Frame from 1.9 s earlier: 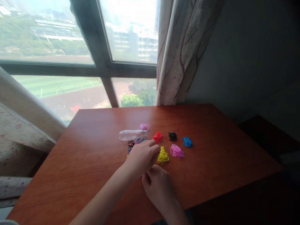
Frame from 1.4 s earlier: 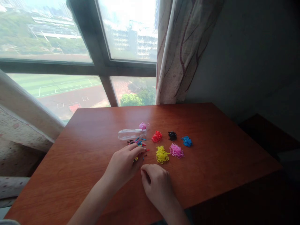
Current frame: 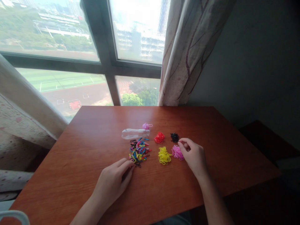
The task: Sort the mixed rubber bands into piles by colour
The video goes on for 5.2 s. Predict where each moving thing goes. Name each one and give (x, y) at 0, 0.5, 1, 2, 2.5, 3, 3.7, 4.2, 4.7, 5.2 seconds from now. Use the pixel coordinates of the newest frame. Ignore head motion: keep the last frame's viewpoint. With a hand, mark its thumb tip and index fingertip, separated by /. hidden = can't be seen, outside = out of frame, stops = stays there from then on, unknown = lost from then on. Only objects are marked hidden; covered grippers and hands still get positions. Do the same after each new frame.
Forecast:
black rubber band: (178, 142) (172, 135) (171, 136) hidden hidden hidden hidden hidden hidden hidden
black rubber band: hidden hidden hidden hidden hidden hidden hidden (136, 167) (136, 167) (142, 165)
left hand: (131, 168)/(134, 168) (131, 169)/(135, 168) (131, 169)/(135, 168) (132, 168)/(135, 167) (126, 162)/(128, 159) (128, 164)/(130, 163) (131, 167)/(136, 165) (134, 172)/(133, 173) (133, 171)/(134, 172) (137, 165)/(141, 167)
right hand: (180, 143)/(179, 144) (174, 138)/(173, 139) (173, 139)/(173, 140) (149, 169)/(148, 174) stops

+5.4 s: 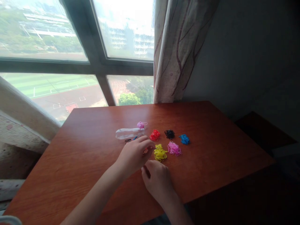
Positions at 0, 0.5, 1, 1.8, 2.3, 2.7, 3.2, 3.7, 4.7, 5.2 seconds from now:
black rubber band: (154, 148) (169, 131) hidden hidden hidden hidden hidden hidden hidden hidden
blue rubber band: hidden hidden hidden hidden hidden hidden hidden (140, 163) (186, 143) (182, 147)
left hand: (151, 148)/(153, 150) (166, 132)/(166, 133) (148, 142)/(148, 143) (125, 161)/(128, 157) (127, 163)/(131, 163) stops
right hand: (146, 167)/(144, 171) (145, 168)/(142, 170) (145, 168)/(142, 171) (145, 167)/(142, 171) (145, 167)/(141, 169) (143, 172)/(140, 171) (145, 166)/(141, 165) (143, 164)/(141, 167) (188, 142)/(188, 143) (186, 147)/(185, 147)

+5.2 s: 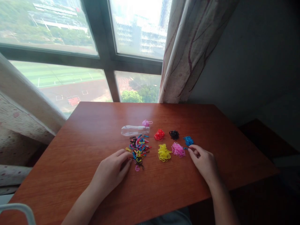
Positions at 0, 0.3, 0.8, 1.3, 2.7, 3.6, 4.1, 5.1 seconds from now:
pink rubber band: (137, 168) (137, 168) (137, 168) (137, 168) (137, 167) (179, 146) (187, 150) hidden
left hand: (130, 160)/(133, 160) (130, 160)/(133, 160) (130, 160)/(133, 160) (129, 160)/(133, 160) (136, 169)/(135, 171) (176, 148)/(176, 150) (181, 152)/(181, 154) (129, 161)/(133, 161)
right hand: (190, 149)/(189, 148) (191, 149)/(189, 150) (189, 148)/(188, 149) (192, 148)/(191, 149) (152, 166)/(149, 170) (154, 169)/(150, 171) (152, 171)/(149, 170) (146, 171)/(146, 171)

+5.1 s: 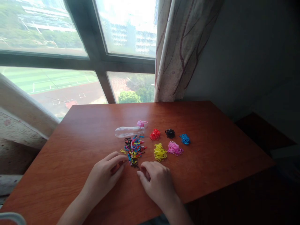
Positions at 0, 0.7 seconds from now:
black rubber band: (138, 168) (159, 148)
right hand: (142, 172)/(142, 173) (162, 150)/(159, 151)

